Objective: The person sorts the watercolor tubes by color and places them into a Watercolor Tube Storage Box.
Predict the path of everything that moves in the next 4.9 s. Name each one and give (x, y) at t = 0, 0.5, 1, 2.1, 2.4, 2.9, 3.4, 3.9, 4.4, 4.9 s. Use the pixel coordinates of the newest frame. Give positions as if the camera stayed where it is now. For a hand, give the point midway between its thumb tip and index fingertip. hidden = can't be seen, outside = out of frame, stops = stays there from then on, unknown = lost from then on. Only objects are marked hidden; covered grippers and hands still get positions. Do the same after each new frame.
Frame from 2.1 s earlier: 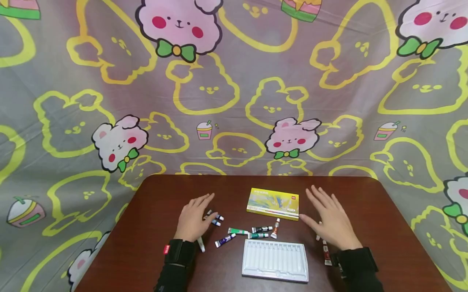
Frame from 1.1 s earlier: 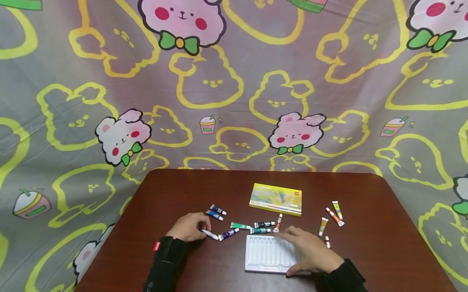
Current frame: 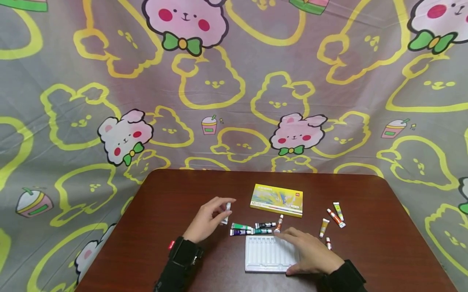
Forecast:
white paint tube: (227, 213) (231, 209) (232, 209) (251, 242) stops
left hand: (223, 204) (226, 205) (225, 205) (245, 241) stops
right hand: (268, 248) (268, 246) (268, 245) (268, 245) (268, 245) (268, 246) (269, 245) (269, 244) (269, 244) (291, 219)

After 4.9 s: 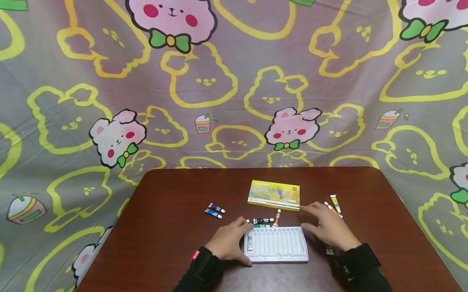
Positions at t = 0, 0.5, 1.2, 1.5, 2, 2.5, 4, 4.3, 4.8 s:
lemon yellow paint tube: (336, 203) (335, 202) (336, 201) (341, 194) (343, 186) (362, 188) (330, 186) (330, 187) (302, 200)
right hand: (288, 215) (323, 200) (329, 203) (332, 196) (333, 186) (350, 178) (314, 183) (314, 183) (287, 198)

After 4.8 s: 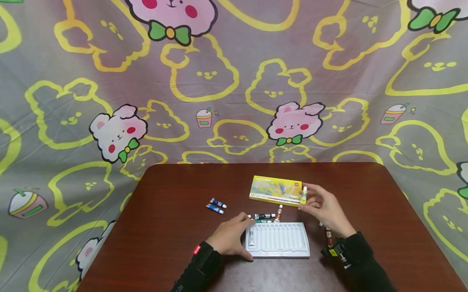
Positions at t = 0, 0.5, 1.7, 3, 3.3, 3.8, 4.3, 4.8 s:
lemon yellow paint tube: (303, 196) (264, 230) (256, 236) stops
ochre paint tube: (323, 216) (323, 216) (323, 216) (323, 216) (323, 216) (323, 216) (323, 216) (312, 216)
right hand: (289, 194) (250, 226) (242, 234) (245, 237) (250, 237) (268, 234) (304, 210) (302, 215)

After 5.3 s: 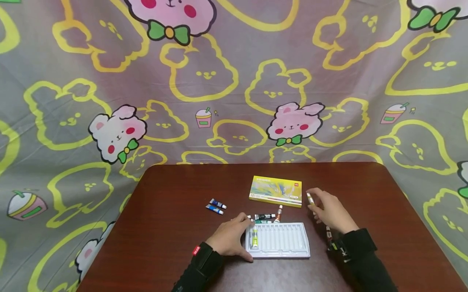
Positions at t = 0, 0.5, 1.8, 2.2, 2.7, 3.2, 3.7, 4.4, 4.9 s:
ochre paint tube: (312, 202) (310, 190) (299, 197) (267, 229) (260, 234) stops
right hand: (295, 199) (295, 189) (284, 196) (255, 225) (247, 233) (245, 232) (246, 233) (252, 236) (269, 235)

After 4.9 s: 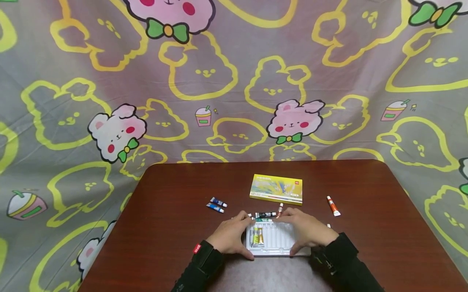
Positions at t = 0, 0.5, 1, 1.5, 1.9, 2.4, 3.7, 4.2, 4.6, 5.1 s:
orange-red paint tube: (333, 206) (333, 206) (329, 205) (327, 193) (325, 178) (324, 178) (324, 183) stops
right hand: (269, 233) (316, 193) (313, 201) (310, 189) (311, 178) (309, 178) (307, 179) stops

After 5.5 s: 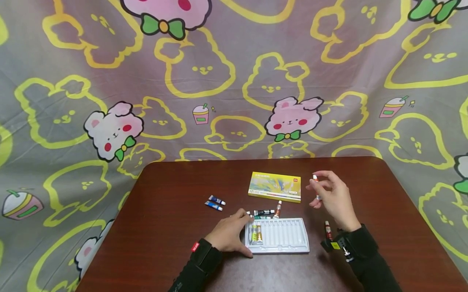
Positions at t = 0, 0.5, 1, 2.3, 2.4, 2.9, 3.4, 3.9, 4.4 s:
orange-red paint tube: (317, 187) (291, 208) (263, 232) stops
crimson paint tube: (328, 231) (328, 231) (328, 231) (328, 231) (328, 231) (328, 231) (328, 231) (329, 234) (321, 220)
right hand: (298, 178) (275, 197) (253, 220) (250, 226) (250, 226) (249, 228) (259, 223) (311, 221) (302, 211)

